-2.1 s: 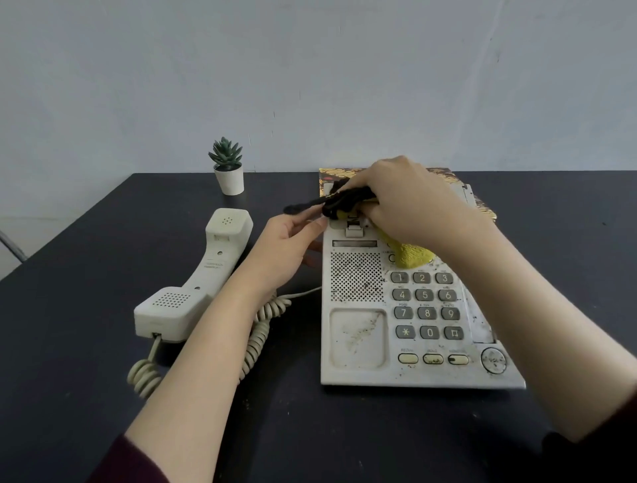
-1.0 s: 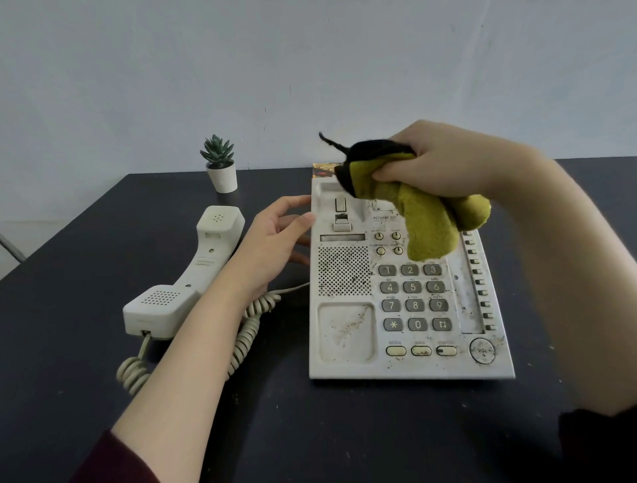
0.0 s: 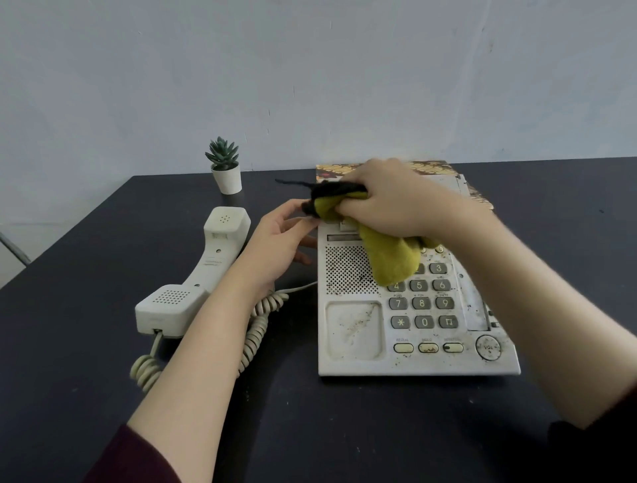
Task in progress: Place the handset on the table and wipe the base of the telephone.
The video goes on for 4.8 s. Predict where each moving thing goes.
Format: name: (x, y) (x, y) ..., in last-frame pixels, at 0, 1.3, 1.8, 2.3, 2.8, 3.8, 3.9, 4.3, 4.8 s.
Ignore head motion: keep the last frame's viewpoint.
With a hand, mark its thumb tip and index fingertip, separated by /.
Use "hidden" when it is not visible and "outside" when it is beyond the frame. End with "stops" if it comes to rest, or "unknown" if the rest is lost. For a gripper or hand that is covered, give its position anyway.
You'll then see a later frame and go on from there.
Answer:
yellow cleaning cloth with black trim: (380, 233) (376, 213) (374, 205) (384, 220) (386, 222) (431, 232) (444, 200) (399, 235) (395, 232)
right hand: (337, 197)/(340, 211) (343, 179)/(351, 197) (354, 178)/(333, 180) (359, 176)/(375, 189) (363, 192)/(340, 195) (386, 199)/(397, 205) (403, 167)/(407, 181) (362, 203)/(368, 209) (370, 191)/(367, 187)

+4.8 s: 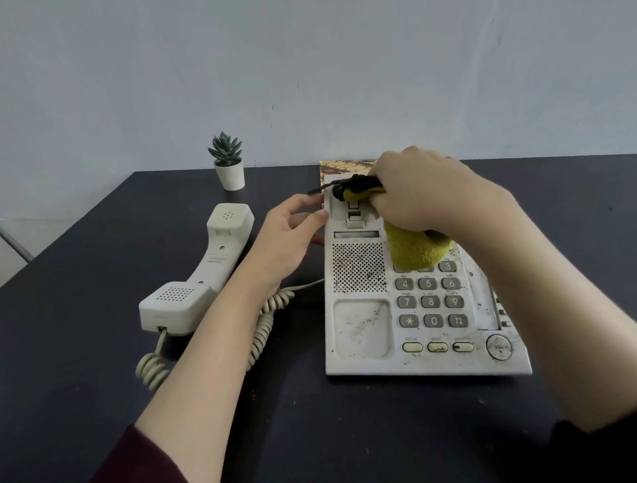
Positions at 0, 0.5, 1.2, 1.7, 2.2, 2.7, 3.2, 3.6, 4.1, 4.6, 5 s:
yellow cleaning cloth with black trim: (403, 229) (417, 223) (406, 201) (441, 210) (439, 217) (420, 224) (400, 196) (410, 225) (388, 213) (380, 216) (392, 205)
right hand: (377, 187)/(375, 183) (369, 194)/(393, 207) (374, 154)/(368, 171) (403, 174)/(392, 185) (395, 184)/(395, 195) (387, 193)/(364, 202) (377, 163)/(368, 171) (372, 189)/(387, 197) (365, 169)/(388, 179) (346, 184)/(341, 193) (357, 176)/(350, 188)

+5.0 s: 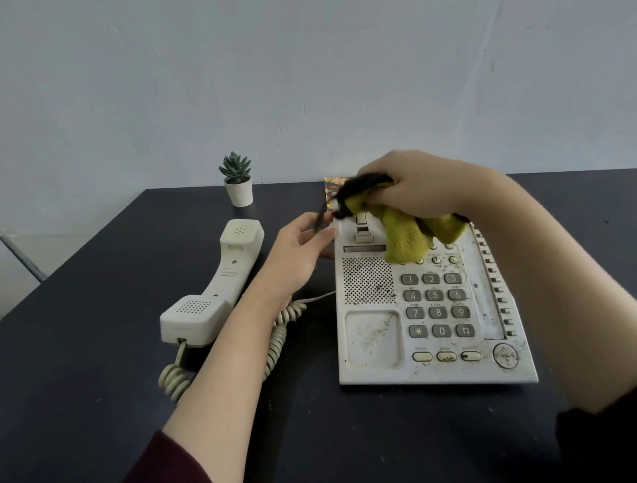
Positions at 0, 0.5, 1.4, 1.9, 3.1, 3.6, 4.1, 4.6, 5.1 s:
yellow cleaning cloth with black trim: (398, 221) (397, 237) (388, 227) (390, 223) (381, 249) (396, 253) (437, 237) (421, 260) (402, 295)
right hand: (365, 194)/(358, 205) (351, 217)/(363, 227) (373, 197)/(359, 194) (372, 193)/(376, 199) (369, 237)/(325, 228) (387, 232)/(343, 234) (404, 196)/(396, 210) (408, 225)/(401, 230) (377, 262)/(366, 274)

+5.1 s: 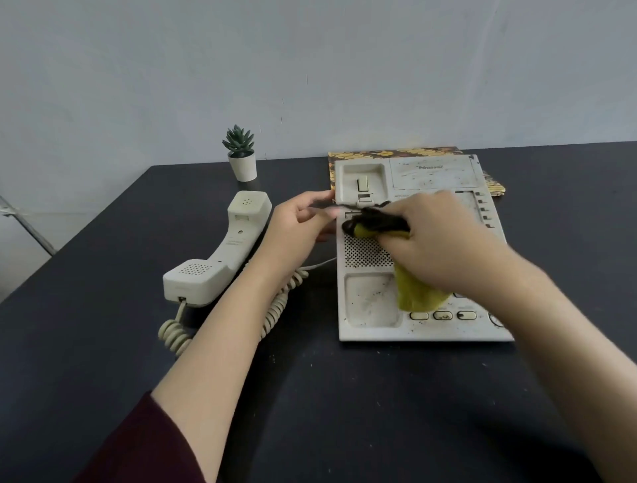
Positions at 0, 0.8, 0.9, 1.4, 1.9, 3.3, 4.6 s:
yellow cleaning cloth with black trim: (401, 257) (424, 269) (414, 292) (414, 295) (426, 295) (392, 284) (432, 310)
right hand: (377, 225)/(366, 237) (393, 232)/(394, 248) (373, 260)/(383, 278) (373, 257)/(402, 271) (377, 256)/(401, 267) (359, 260)/(349, 267) (381, 272)/(419, 285)

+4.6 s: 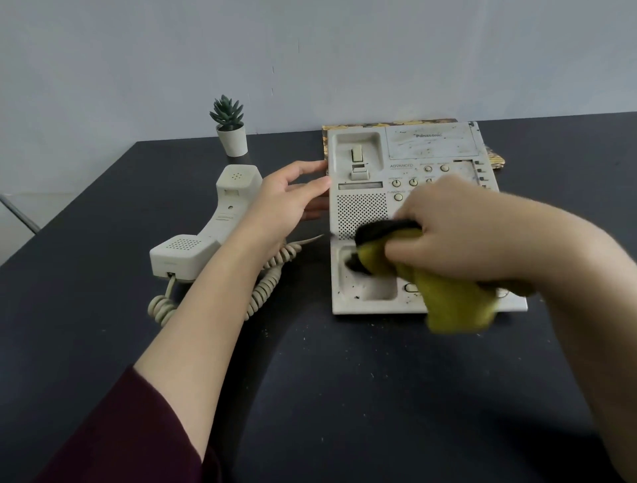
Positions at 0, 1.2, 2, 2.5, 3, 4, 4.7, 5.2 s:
yellow cleaning cloth with black trim: (428, 279) (382, 299) (371, 284) (364, 268) (367, 249) (373, 203) (365, 288) (380, 223)
right hand: (375, 242)/(415, 255) (336, 274)/(341, 282) (380, 275)/(347, 291) (376, 246)/(344, 268) (378, 235)/(379, 262) (410, 205)/(360, 180) (372, 288)/(310, 267) (428, 224)/(401, 236)

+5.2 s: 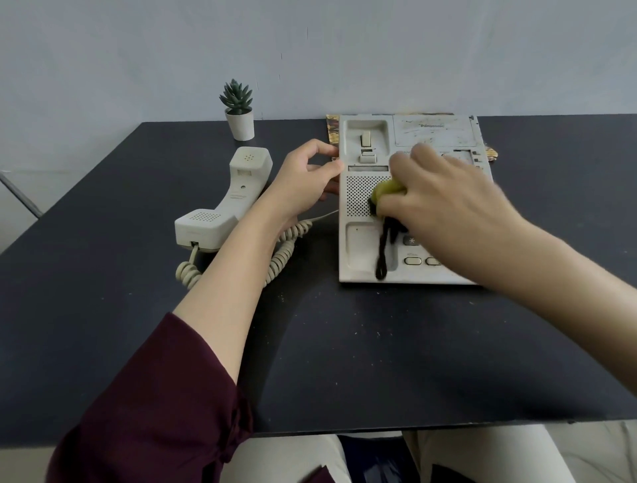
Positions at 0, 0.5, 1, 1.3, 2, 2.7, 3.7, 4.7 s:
yellow cleaning cloth with black trim: (388, 201) (411, 190) (397, 237) (416, 200) (384, 244) (388, 256) (407, 231) (375, 254)
left hand: (340, 163)/(343, 158) (340, 162)/(343, 158) (342, 163)/(344, 159) (344, 163)/(344, 159) (354, 165)/(346, 164) (358, 171)/(347, 167) stops
right hand: (432, 201)/(406, 213) (453, 203)/(406, 187) (416, 234)/(377, 222) (455, 222)/(415, 192) (414, 251)/(371, 218) (417, 252)/(369, 244) (442, 235)/(409, 230) (388, 252)/(361, 217)

